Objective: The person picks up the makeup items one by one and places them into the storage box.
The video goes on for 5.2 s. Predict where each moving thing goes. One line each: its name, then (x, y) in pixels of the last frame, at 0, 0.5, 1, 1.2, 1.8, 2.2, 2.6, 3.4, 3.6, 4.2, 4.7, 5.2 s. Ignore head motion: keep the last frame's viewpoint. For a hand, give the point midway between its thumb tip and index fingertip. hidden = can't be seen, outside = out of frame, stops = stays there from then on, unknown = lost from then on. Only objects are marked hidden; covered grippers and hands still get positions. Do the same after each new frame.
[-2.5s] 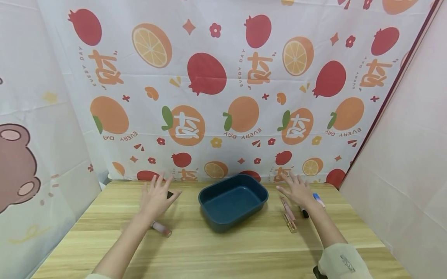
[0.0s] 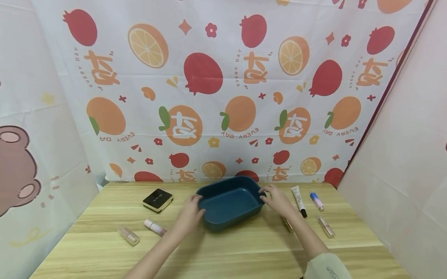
left hand: (192, 207) (189, 208) (189, 206) (189, 206) (188, 204) (187, 202) (187, 200) (186, 198) (186, 198) (187, 197) (186, 196) (183, 196)

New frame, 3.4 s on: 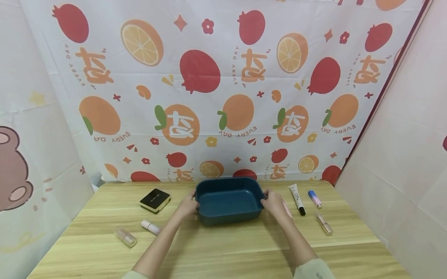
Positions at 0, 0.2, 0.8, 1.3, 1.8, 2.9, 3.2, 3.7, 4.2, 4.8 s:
left hand: (184, 198) (184, 198) (184, 197) (184, 196) (180, 197) (179, 197) (179, 198) (179, 198) (180, 196) (163, 204)
right hand: (251, 198) (251, 195) (250, 196) (250, 196) (247, 195) (241, 189) stops

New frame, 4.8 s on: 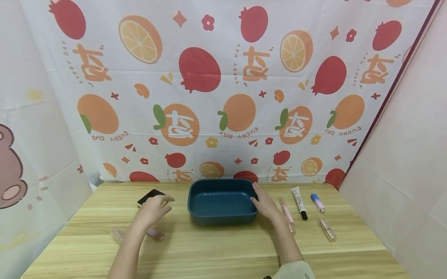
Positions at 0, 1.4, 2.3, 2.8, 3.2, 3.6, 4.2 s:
pink lip gloss with white cap: (154, 233) (156, 234) (160, 227) (162, 221) (164, 217) (166, 214) (169, 208)
left hand: (160, 206) (147, 236) (142, 230) (146, 226) (149, 221) (150, 217) (154, 212)

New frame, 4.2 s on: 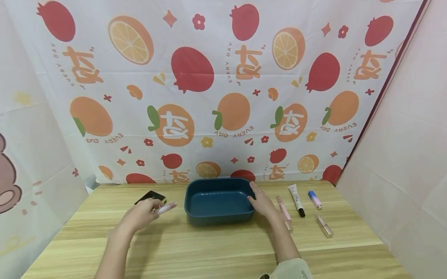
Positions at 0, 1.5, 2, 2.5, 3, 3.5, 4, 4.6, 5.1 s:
pink lip gloss with white cap: (165, 208) (183, 203) (190, 200) (195, 200) (199, 201) (205, 202) (209, 204) stops
left hand: (150, 213) (166, 208) (173, 205) (178, 204) (184, 204) (190, 205) (194, 208) stops

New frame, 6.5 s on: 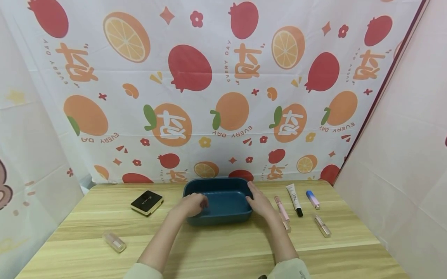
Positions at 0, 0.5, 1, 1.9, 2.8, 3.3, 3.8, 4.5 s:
left hand: (192, 209) (191, 209) (191, 208) (187, 203) (181, 200) (174, 193) (161, 193) (152, 196)

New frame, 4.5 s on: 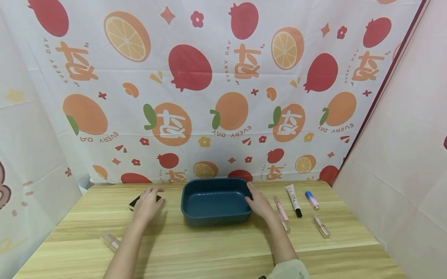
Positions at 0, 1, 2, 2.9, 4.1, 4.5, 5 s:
left hand: (151, 196) (137, 199) (131, 202) (131, 206) (131, 208) (132, 207) (134, 205)

